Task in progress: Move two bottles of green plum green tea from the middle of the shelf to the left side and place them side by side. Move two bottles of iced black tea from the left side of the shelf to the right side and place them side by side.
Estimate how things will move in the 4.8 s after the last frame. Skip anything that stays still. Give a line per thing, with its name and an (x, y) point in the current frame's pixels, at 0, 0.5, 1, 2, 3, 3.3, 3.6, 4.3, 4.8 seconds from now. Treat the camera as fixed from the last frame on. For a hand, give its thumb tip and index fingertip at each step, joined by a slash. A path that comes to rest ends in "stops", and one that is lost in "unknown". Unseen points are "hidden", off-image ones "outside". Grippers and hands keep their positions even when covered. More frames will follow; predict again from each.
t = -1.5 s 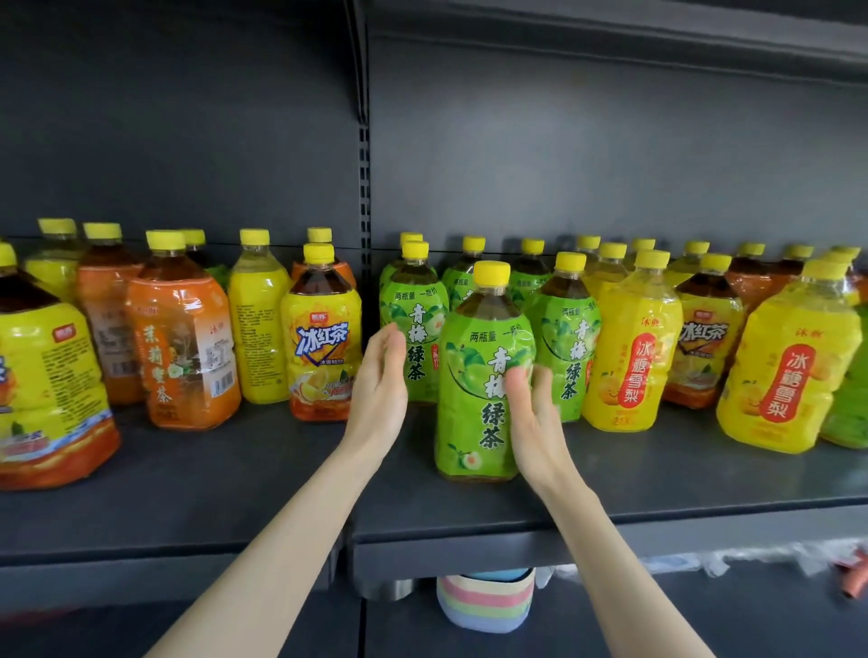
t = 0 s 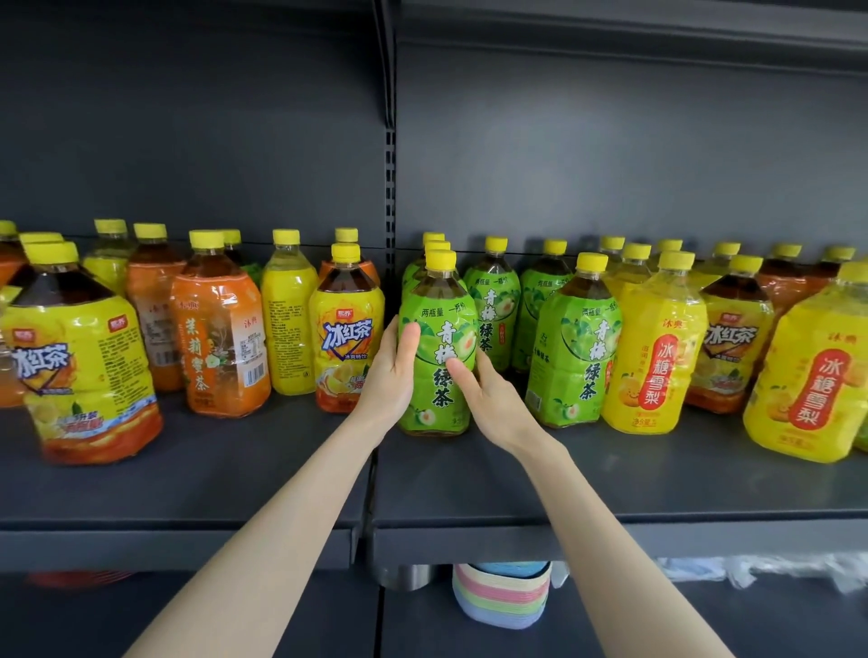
iced black tea bottle: (81, 361) (81, 361) (81, 361) (81, 361) (166, 377) (469, 517) outside outside outside
iced black tea bottle: (346, 334) (346, 334) (346, 334) (285, 359) (338, 403) (702, 593) outside outside outside
left hand: (411, 319)/(410, 304) (352, 371)/(364, 383) (223, 331)/(191, 300) (130, 366)/(118, 338) (126, 384)/(157, 349) (483, 554)/(472, 467) outside outside outside
right hand: (447, 356)/(460, 342) (431, 368)/(428, 366) (311, 328)/(321, 320) (212, 331)/(290, 273) (252, 389)/(309, 383) (721, 639)/(690, 565) unknown

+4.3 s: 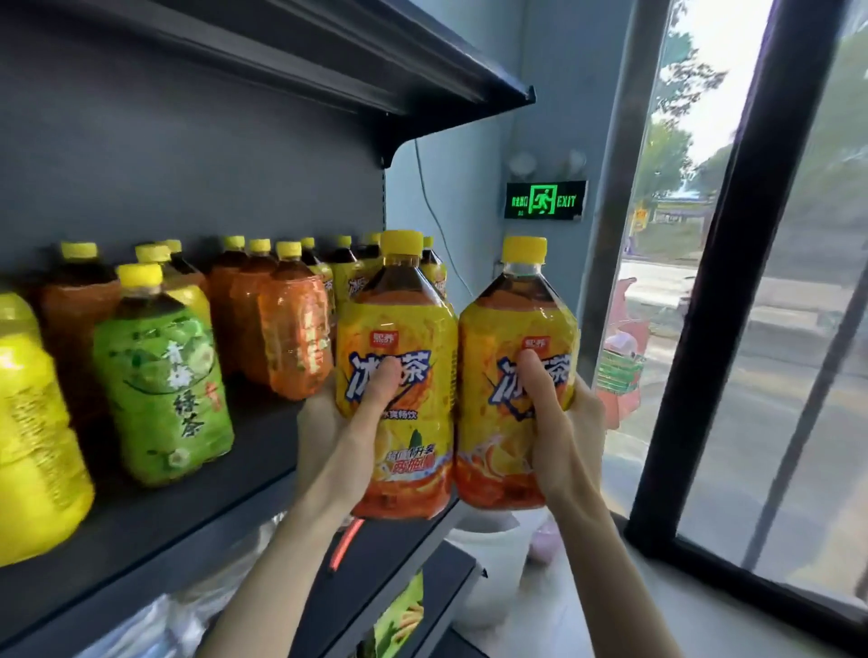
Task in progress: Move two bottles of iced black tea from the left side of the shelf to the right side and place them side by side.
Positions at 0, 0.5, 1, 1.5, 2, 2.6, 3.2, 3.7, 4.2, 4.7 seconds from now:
iced black tea bottle: (396, 384) (470, 312) (418, 303) (416, 303) (389, 294) (376, 289) (377, 289) (379, 287) (418, 253) (418, 253)
iced black tea bottle: (515, 383) (515, 312) (455, 303) (453, 299) (451, 300) (453, 299) (452, 301) (449, 300) (420, 308) (401, 301)
left hand: (390, 363)/(397, 354) (478, 294)/(468, 303) (436, 286)/(405, 295) (434, 299)/(403, 301) (406, 286)/(368, 288) (388, 284)/(352, 284) (386, 285)/(352, 284) (391, 287)/(361, 290) (445, 282)/(413, 281) (431, 280)/(401, 279)
right hand: (528, 358)/(510, 369) (533, 286)/(518, 310) (471, 280)/(462, 297) (481, 282)/(461, 290) (478, 283)/(464, 286) (479, 282)/(463, 284) (474, 285)/(464, 285) (472, 285)/(461, 285) (452, 286)/(432, 289) (435, 282)/(437, 268)

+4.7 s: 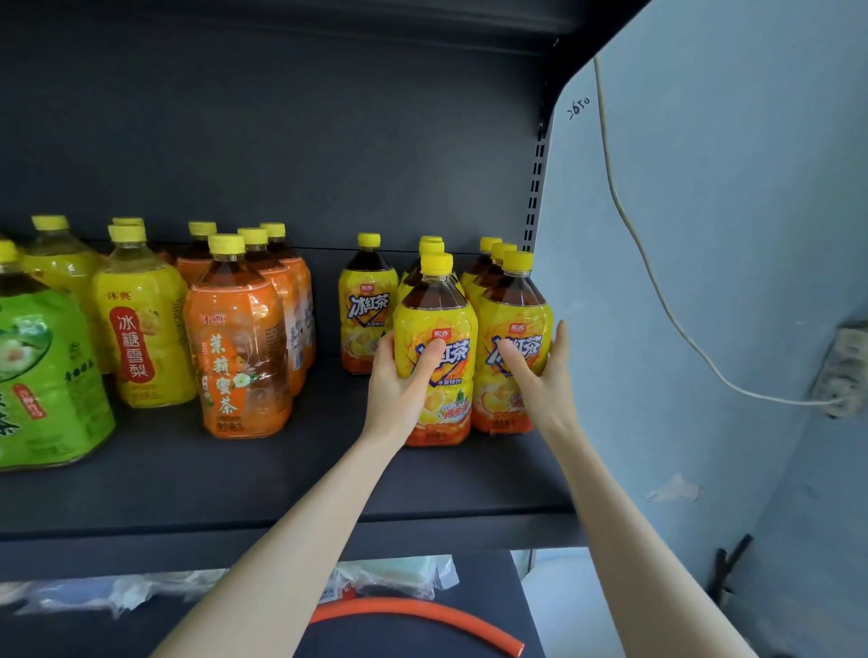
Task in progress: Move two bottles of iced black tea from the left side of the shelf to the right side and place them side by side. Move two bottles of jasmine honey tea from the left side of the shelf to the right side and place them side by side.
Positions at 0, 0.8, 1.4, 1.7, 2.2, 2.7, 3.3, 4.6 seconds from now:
left hand: (444, 338)/(421, 322) (435, 332)/(411, 314) (341, 376)/(332, 356) (11, 415)/(23, 363) outside outside outside outside
right hand: (499, 341)/(545, 316) (501, 343)/(522, 328) (456, 356)/(466, 334) (181, 370)/(217, 329) outside outside outside outside

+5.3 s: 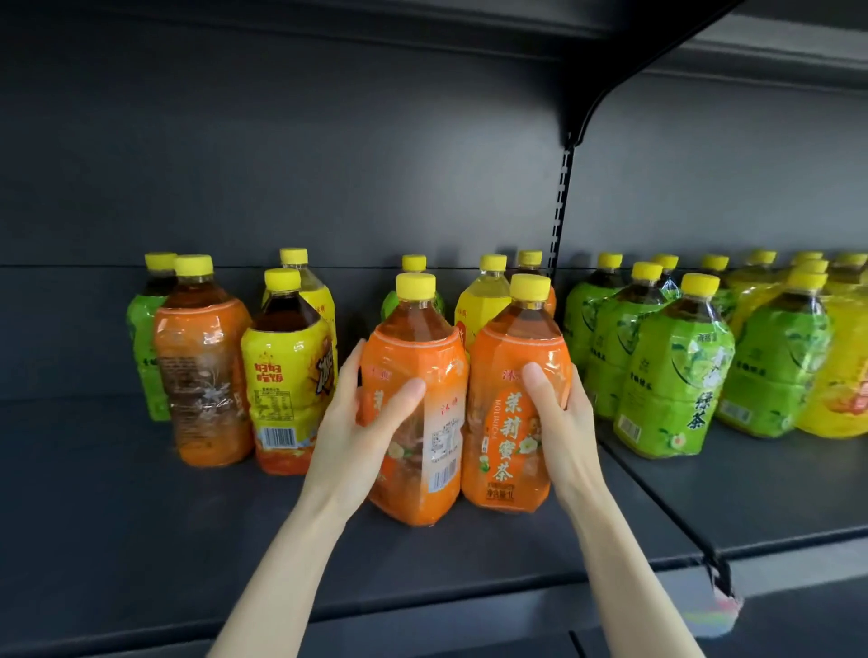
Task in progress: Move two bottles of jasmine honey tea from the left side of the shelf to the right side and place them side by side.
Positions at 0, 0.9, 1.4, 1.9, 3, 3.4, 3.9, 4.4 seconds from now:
orange jasmine honey tea bottle: (414, 404) (748, 478) outside outside outside outside outside outside
orange jasmine honey tea bottle: (515, 400) outside outside outside outside outside outside outside
left hand: (428, 379)/(383, 334) (855, 464)/(703, 402) outside outside outside outside outside outside
right hand: (522, 370)/(528, 345) outside outside outside outside outside outside outside

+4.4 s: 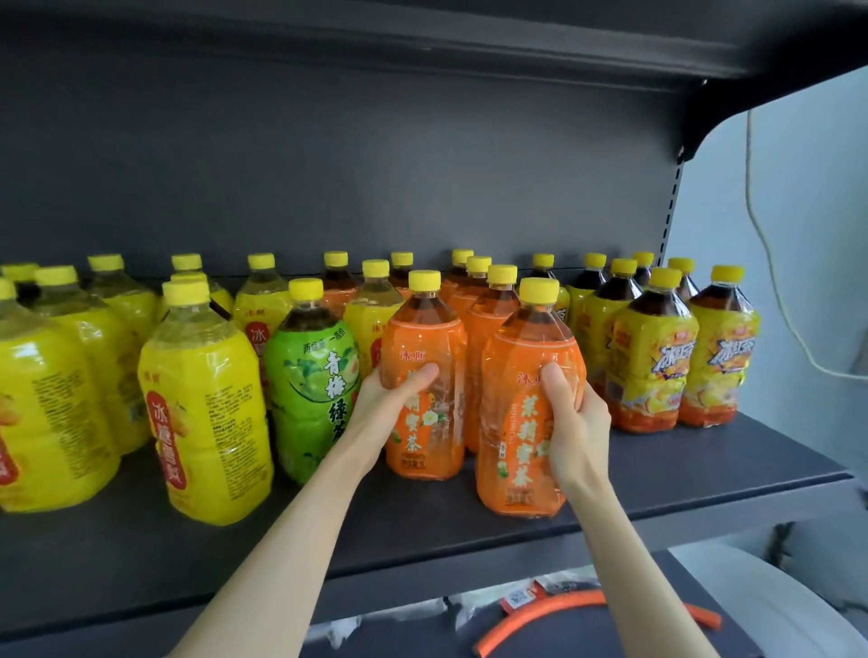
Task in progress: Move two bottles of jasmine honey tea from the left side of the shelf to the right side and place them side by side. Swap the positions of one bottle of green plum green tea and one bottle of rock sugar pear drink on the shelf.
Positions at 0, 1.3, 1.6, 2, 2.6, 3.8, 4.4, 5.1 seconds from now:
orange jasmine honey tea bottle: (423, 381) (419, 360) (418, 354) (415, 348) (398, 303) stops
orange jasmine honey tea bottle: (529, 406) (516, 400) (515, 400) (514, 401) (467, 407) (420, 370) stops
left hand: (445, 368)/(424, 352) (429, 363)/(372, 328) (418, 362)/(373, 328) (415, 355)/(377, 336) (409, 364)/(418, 341) (428, 346)/(376, 329) (428, 350)/(381, 329) (409, 395)/(385, 378)
right hand: (544, 366)/(531, 371) (534, 363)/(519, 365) (529, 356)/(522, 363) (528, 361)/(517, 360) (508, 359)/(494, 367) (487, 357)/(514, 338) (486, 359)/(514, 339) (503, 397)/(528, 360)

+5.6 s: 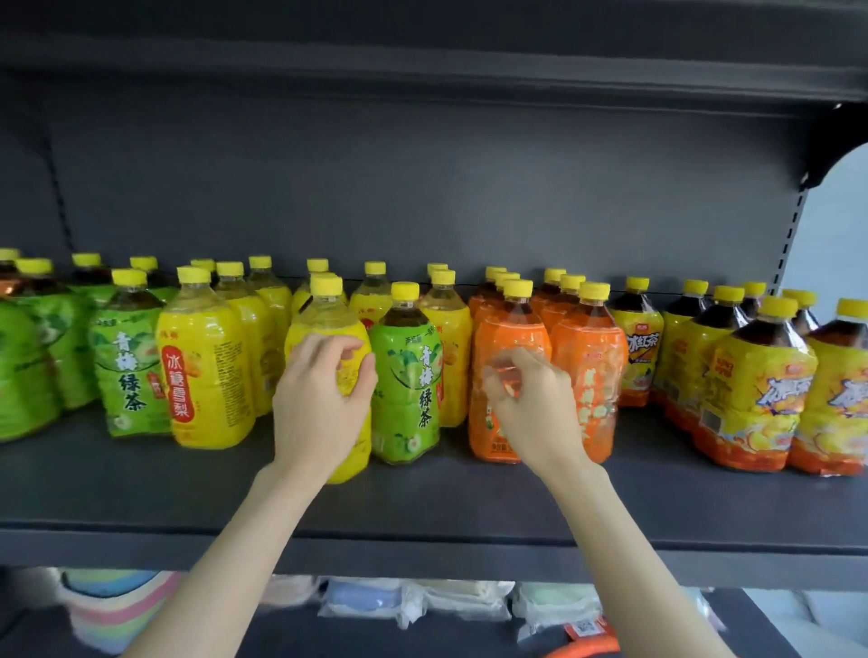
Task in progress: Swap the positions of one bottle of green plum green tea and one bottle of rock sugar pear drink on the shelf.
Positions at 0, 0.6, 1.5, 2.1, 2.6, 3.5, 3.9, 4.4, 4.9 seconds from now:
green plum green tea bottle: (406, 379) (377, 373) (355, 376) (345, 385) (295, 400) (162, 393) (149, 393) stops
yellow rock sugar pear bottle: (328, 383) (296, 374) (256, 342) stops
yellow rock sugar pear bottle: (448, 350) (448, 350) (448, 350) (427, 349) (385, 386) (236, 393) (245, 393) (233, 392) (242, 386)
left hand: (370, 351)/(358, 342) (324, 342)/(278, 293) (371, 316)/(341, 275) (364, 328)/(332, 286) (306, 337)/(274, 289) (139, 328)/(133, 287) (141, 337)/(140, 310) (265, 326)/(222, 275) (269, 325)/(226, 277)
right hand: (487, 364)/(485, 359) (360, 335)/(407, 300) (413, 302)/(420, 284) (407, 282)/(427, 283) (367, 288)/(387, 304) (206, 305)/(265, 295) (244, 318)/(280, 308) (331, 321)/(331, 321) (327, 315)/(351, 301)

